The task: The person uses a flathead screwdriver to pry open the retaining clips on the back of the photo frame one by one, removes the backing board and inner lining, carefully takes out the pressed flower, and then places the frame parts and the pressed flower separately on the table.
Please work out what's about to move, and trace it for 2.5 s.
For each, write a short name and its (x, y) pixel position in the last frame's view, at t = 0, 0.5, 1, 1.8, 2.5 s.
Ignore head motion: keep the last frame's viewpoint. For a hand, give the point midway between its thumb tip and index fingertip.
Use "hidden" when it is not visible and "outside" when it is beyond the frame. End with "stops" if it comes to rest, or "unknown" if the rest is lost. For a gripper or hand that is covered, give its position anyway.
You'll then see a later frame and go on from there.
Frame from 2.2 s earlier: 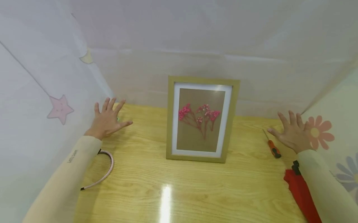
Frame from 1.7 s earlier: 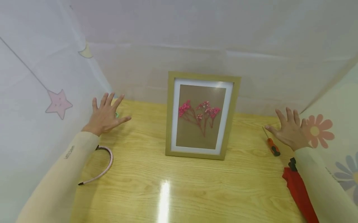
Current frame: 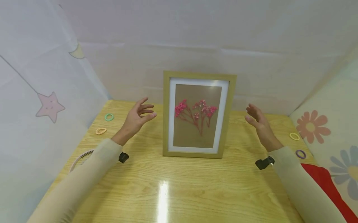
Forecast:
left hand: (147, 105) (159, 113) stops
right hand: (244, 109) (226, 116) (222, 121) (223, 122) (226, 120)

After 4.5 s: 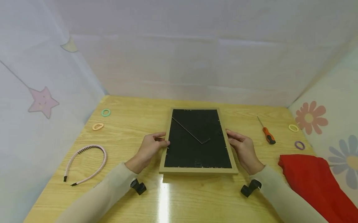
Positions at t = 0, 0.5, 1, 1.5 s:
right hand: (223, 135) (221, 138) (219, 140) (252, 120)

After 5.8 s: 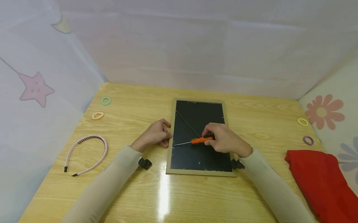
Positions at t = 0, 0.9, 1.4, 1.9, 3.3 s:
orange-handled screwdriver: (195, 141) (188, 136) (174, 132) (171, 132) (200, 113)
left hand: (168, 131) (167, 131) (167, 131) (166, 131) (170, 119)
right hand: (199, 141) (188, 134) (167, 133) (164, 133) (203, 111)

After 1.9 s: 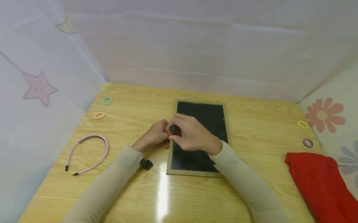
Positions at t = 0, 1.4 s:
orange-handled screwdriver: (172, 132) (201, 114)
left hand: (167, 132) (171, 120)
right hand: (166, 133) (204, 112)

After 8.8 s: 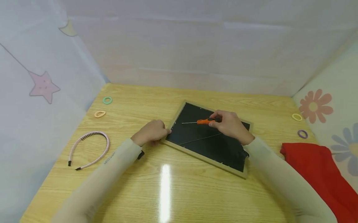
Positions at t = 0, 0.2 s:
left hand: (162, 133) (168, 124)

